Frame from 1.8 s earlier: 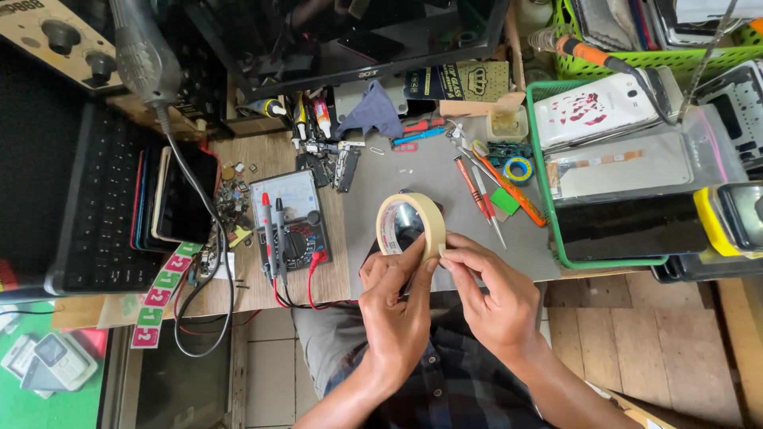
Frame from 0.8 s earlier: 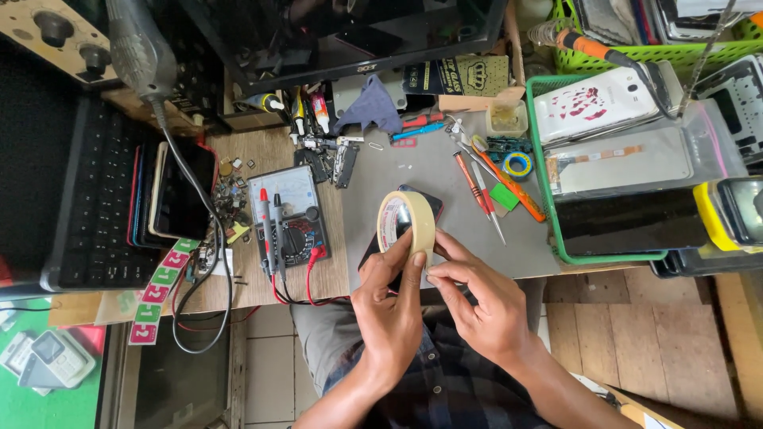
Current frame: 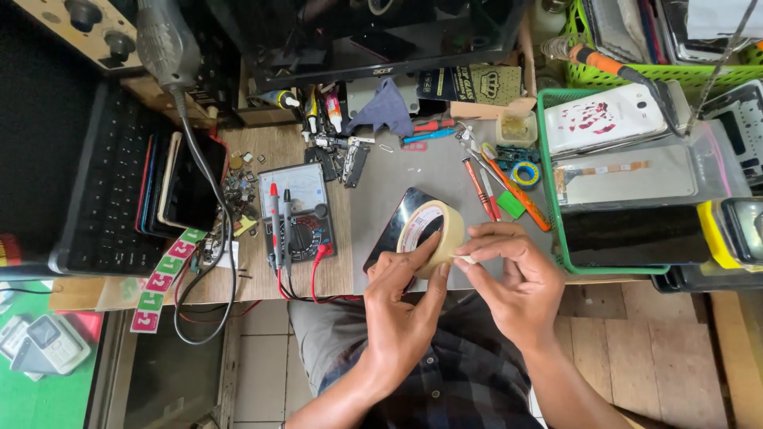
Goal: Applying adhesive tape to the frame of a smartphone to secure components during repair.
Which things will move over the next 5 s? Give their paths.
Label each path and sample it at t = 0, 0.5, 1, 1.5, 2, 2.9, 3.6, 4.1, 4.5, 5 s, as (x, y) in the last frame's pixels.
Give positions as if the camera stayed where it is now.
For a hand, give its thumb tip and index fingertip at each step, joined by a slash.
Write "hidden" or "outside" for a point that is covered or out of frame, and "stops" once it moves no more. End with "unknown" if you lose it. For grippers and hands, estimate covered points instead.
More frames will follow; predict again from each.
masking tape roll: (430, 236) (438, 248) (440, 249) (372, 199) stops
red smartphone: (401, 231) (401, 231) (401, 231) (401, 231) (425, 229) (439, 244) (408, 253) (408, 256) (403, 257) (398, 257)
small strip of masking tape: (466, 259) (469, 268) (497, 253) (490, 224) (482, 233) (505, 208) (475, 246) (448, 253) (441, 253) (435, 256)
left hand: (446, 268)/(436, 236) (444, 271)/(441, 243) (431, 268)/(431, 241) (394, 220)/(396, 206) (426, 262)/(411, 236) (411, 253)/(375, 215) (428, 255)/(405, 233) (425, 253)/(403, 228) (435, 258)/(405, 233) (423, 256)/(401, 239)
right hand: (459, 261)/(473, 260) (459, 272)/(477, 270) (492, 258)/(504, 239) (504, 236)/(505, 208) (497, 240)/(497, 216) (472, 249)/(543, 196) (482, 256)/(503, 216) (452, 258)/(468, 227) (443, 258)/(458, 230) (441, 266)/(444, 254)

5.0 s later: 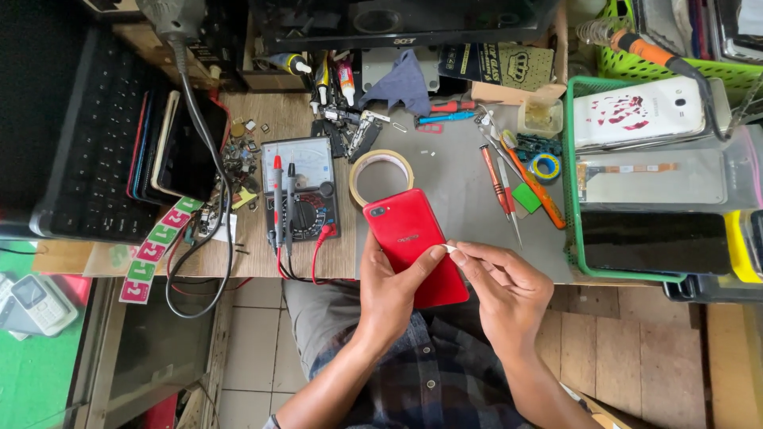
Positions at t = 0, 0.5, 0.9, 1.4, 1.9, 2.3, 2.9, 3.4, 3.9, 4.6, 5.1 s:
masking tape roll: (380, 179) (380, 179) (380, 179) (380, 179) (380, 179) (380, 179) (380, 179) (393, 175) (433, 210) (435, 228) (436, 226)
red smartphone: (415, 248) (418, 257) (417, 274) (420, 281) (428, 282) (414, 264) (419, 255) (455, 226) stops
small strip of masking tape: (449, 248) (448, 259) (433, 285) (429, 296) (449, 293) (438, 266) (446, 257) (478, 221) hidden hidden (476, 223)
left hand: (438, 247)/(414, 226) (441, 259)/(413, 238) (430, 283)/(414, 245) (427, 296)/(429, 255) (436, 290)/(430, 247) (434, 270)/(415, 234) (444, 266)/(392, 229) (410, 210)/(405, 200) (444, 251)/(447, 237) (452, 267)/(451, 258) (451, 265)/(454, 251)
right hand: (455, 258)/(459, 246) (461, 258)/(464, 251) (442, 280)/(443, 276) (437, 290)/(440, 293) (447, 280)/(444, 273) (485, 258)/(474, 258) (438, 287)/(436, 267) (470, 253)/(485, 230) (467, 230)/(474, 205) (475, 232)/(477, 230) (475, 233)/(476, 226)

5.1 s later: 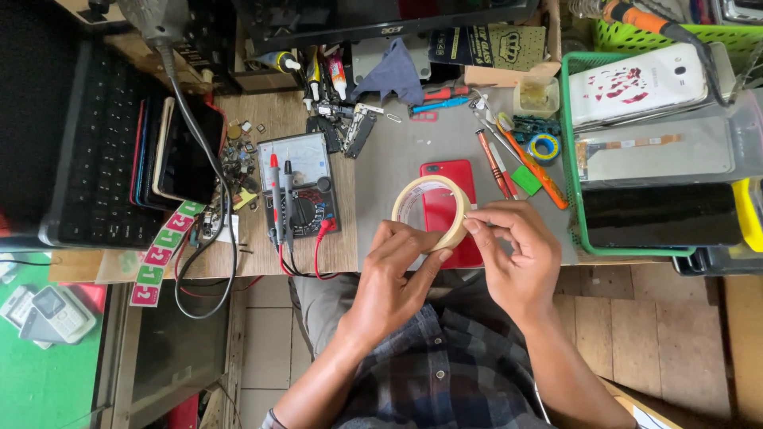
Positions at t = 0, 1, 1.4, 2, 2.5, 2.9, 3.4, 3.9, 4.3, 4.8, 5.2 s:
masking tape roll: (430, 213) (426, 229) (425, 231) (427, 236) (427, 242) (412, 243) (389, 204) (409, 195) (387, 194) stops
red smartphone: (451, 214) (451, 214) (451, 214) (451, 214) (451, 214) (451, 214) (451, 214) (451, 214) (464, 219) (492, 252) (445, 238)
small strip of masking tape: hidden (450, 239) (446, 243) (436, 249) (433, 259) (472, 250) (508, 213) (527, 182) (531, 182) (543, 177) (517, 240)
left hand: (447, 252)/(450, 237) (430, 245)/(436, 240) (431, 247)/(434, 249) (422, 256)/(422, 262) (419, 261)/(415, 269) (388, 247)/(392, 259) (400, 223)/(406, 208) (412, 239)/(422, 204) (424, 219)/(449, 192) (489, 270)/(481, 226) (455, 242)/(431, 216)
right hand: (470, 218)/(471, 211) (467, 239)/(464, 237) (451, 244)/(462, 241) (443, 255)/(456, 252) (440, 262)/(451, 258) (478, 245)/(491, 247) (519, 222)/(524, 214) (452, 258)/(535, 196) (446, 267)/(529, 199) (521, 292)/(555, 185) (541, 247)/(533, 240)

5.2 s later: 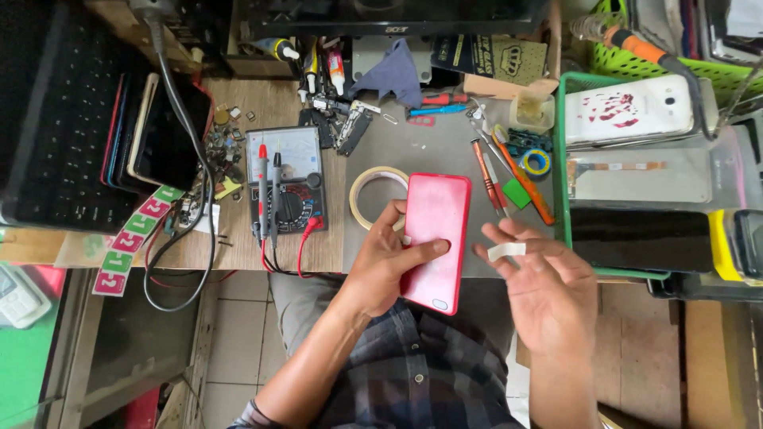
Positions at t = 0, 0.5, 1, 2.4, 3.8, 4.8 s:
red smartphone: (435, 243) (425, 254) (418, 251) (409, 247) (407, 271) (398, 257)
small strip of masking tape: (507, 250) (476, 247) (456, 247) (441, 249) (426, 261) (436, 259)
left hand: (444, 248)/(422, 220) (431, 241)/(413, 232) (415, 238)/(403, 235) (419, 238)/(400, 232) (416, 259)/(403, 236) (403, 243)/(388, 234)
right hand: (529, 259)/(522, 252) (496, 256)/(488, 254) (475, 254)/(469, 248) (454, 253)/(456, 243) (438, 260)/(436, 260) (454, 268)/(453, 261)

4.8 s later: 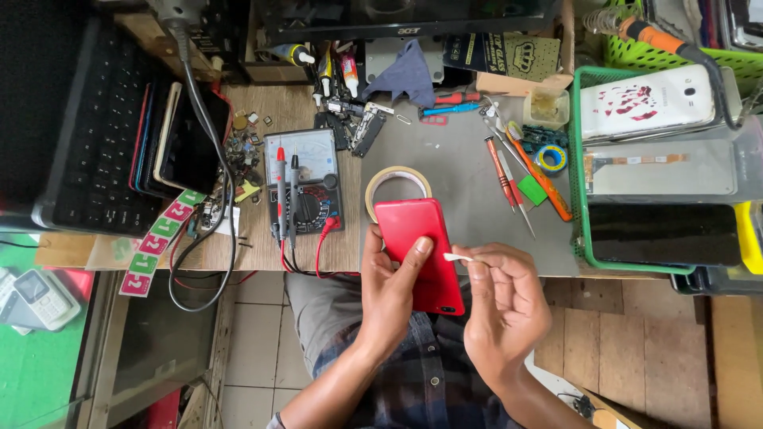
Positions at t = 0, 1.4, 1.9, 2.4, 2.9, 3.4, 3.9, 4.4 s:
red smartphone: (420, 256) (421, 272) (426, 286) (428, 308) (441, 324) (450, 306) (446, 253) (442, 259)
small strip of masking tape: (458, 257) (445, 255) (432, 269) (433, 298) (460, 297) (496, 294) (482, 272) (487, 295)
left hand: (424, 242)/(408, 233) (430, 254)/(418, 234) (427, 266)/(436, 249) (430, 289)/(456, 277) (451, 288)/(463, 307) (422, 264)/(459, 266) (419, 259)/(387, 212) (455, 290)/(391, 209)
right hand: (476, 266)/(475, 259) (460, 256)/(459, 254) (446, 264)/(442, 271) (439, 290)/(449, 231) (462, 321)/(454, 282) (489, 307)/(488, 291) (467, 274)/(481, 267) (477, 289)/(481, 286)

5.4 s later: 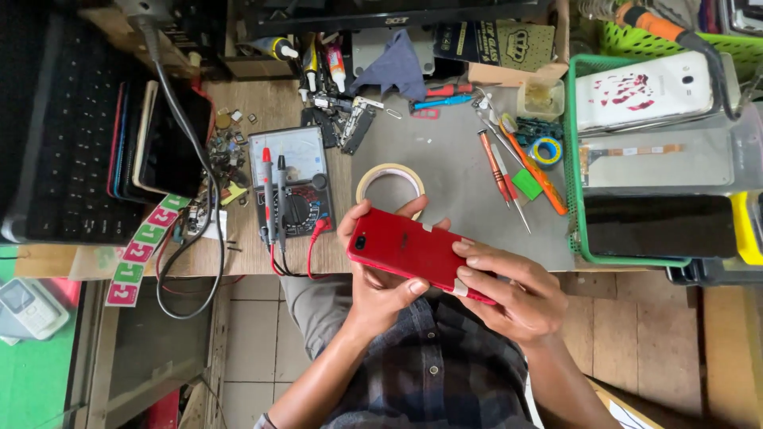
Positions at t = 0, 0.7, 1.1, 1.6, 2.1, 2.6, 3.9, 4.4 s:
red smartphone: (423, 255) (414, 253) (370, 257) (402, 240) (400, 250) (367, 262) (417, 219) (419, 230)
small strip of masking tape: (427, 228) (428, 227) (389, 245) (419, 240) (424, 258) (390, 268) (442, 216) (409, 233)
small strip of masking tape: (460, 287) (437, 295) (376, 298) (394, 275) hidden hidden hidden hidden
left hand: (421, 285)/(372, 209) (407, 276)/(361, 196) (390, 250)/(377, 238) (409, 240)/(410, 196) (418, 260)/(409, 208) (404, 285)/(387, 244) (426, 238)/(379, 185) (402, 229)/(432, 196)
right hand: (454, 284)/(465, 273) (447, 281)/(444, 258) (453, 292)/(435, 260) (442, 306)/(443, 266) (438, 287)/(446, 279) (409, 305)/(413, 288) (449, 265)/(455, 244) (416, 307)/(424, 262)

